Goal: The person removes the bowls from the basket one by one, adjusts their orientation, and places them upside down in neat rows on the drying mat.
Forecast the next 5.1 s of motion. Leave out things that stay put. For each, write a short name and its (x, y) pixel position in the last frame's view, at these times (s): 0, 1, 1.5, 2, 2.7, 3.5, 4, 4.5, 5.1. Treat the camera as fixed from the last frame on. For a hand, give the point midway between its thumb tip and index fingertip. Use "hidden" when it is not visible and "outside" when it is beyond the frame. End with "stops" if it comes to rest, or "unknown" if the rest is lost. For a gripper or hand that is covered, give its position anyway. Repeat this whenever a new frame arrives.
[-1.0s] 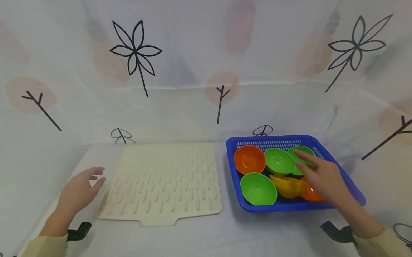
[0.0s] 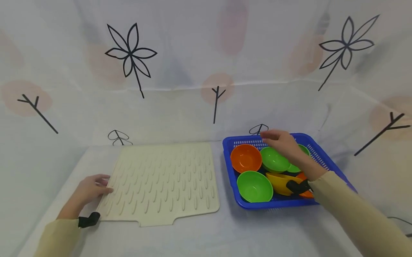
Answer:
orange plastic bowl: (246, 158) (246, 159) (248, 155) (250, 151) (248, 158) (223, 180) (209, 189) (201, 187) (196, 185)
left hand: (114, 185) (114, 185) (114, 185) (113, 186) (124, 176) (181, 183) (196, 188) (194, 188) (192, 187)
right hand: (268, 138) (261, 151) (264, 147) (265, 144) (264, 151) (239, 172) (227, 179) (219, 180) (216, 178)

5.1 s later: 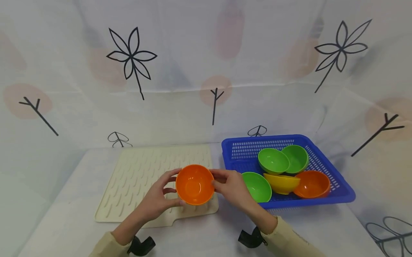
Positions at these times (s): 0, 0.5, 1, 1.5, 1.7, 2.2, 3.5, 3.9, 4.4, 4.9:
left hand: (191, 186) (191, 185) (193, 180) (191, 180) (190, 179) (194, 184) (196, 179) (196, 180) (195, 180) (194, 182)
right hand: (214, 178) (215, 177) (218, 174) (217, 173) (215, 173) (212, 172) (209, 174) (209, 175) (208, 177) (202, 181)

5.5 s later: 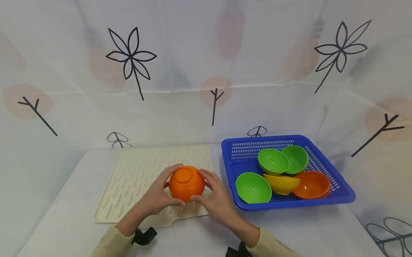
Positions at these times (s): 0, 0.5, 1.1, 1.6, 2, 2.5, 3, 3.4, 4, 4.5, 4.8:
orange plastic bowl: (187, 183) (176, 177) (161, 167) (149, 159) (142, 159) (138, 159) stops
left hand: (191, 184) (178, 177) (163, 166) (151, 159) (144, 155) (139, 155) stops
right hand: (199, 184) (191, 177) (177, 168) (165, 162) (157, 163) (151, 165) (152, 167) (158, 161) (175, 152) (219, 146) (244, 144)

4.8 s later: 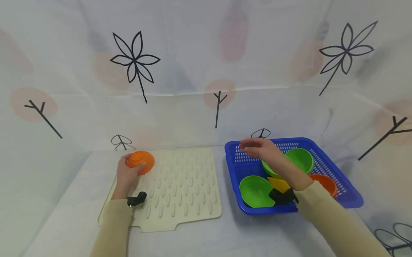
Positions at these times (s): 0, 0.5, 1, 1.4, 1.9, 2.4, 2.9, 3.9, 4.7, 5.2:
green plastic bowl: (257, 192) (257, 192) (257, 192) (258, 192) (256, 188) (254, 174) (248, 171) (227, 182) (212, 191) (211, 190)
right hand: (248, 146) (252, 162) (252, 176) (255, 180) (255, 174) (262, 162) (262, 159) (242, 170) (226, 177) (226, 177)

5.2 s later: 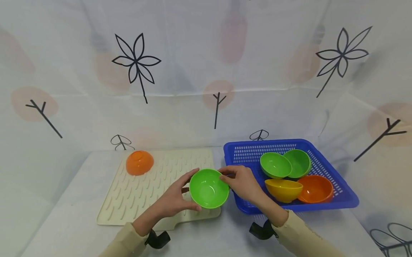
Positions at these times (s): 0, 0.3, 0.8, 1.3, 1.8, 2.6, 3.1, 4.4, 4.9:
green plastic bowl: (209, 188) (207, 188) (207, 184) (205, 181) (204, 182) (205, 184) (204, 187) (194, 186) (187, 184)
left hand: (207, 188) (204, 188) (202, 187) (200, 185) (201, 187) (205, 188) (205, 187) (198, 187) (190, 186)
right hand: (224, 176) (225, 175) (228, 176) (227, 175) (223, 176) (222, 178) (220, 179) (211, 185) (202, 184)

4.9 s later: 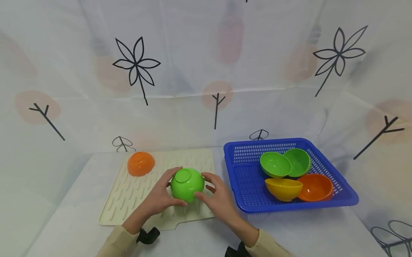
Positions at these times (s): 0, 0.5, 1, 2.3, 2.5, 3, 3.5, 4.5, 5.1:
green plastic bowl: (187, 184) (181, 177) (177, 170) (170, 161) stops
left hand: (191, 186) (185, 178) (180, 169) (172, 159) stops
right hand: (203, 184) (196, 176) (190, 168) (182, 168) (183, 168) (187, 169) (193, 174) (263, 142) (283, 139)

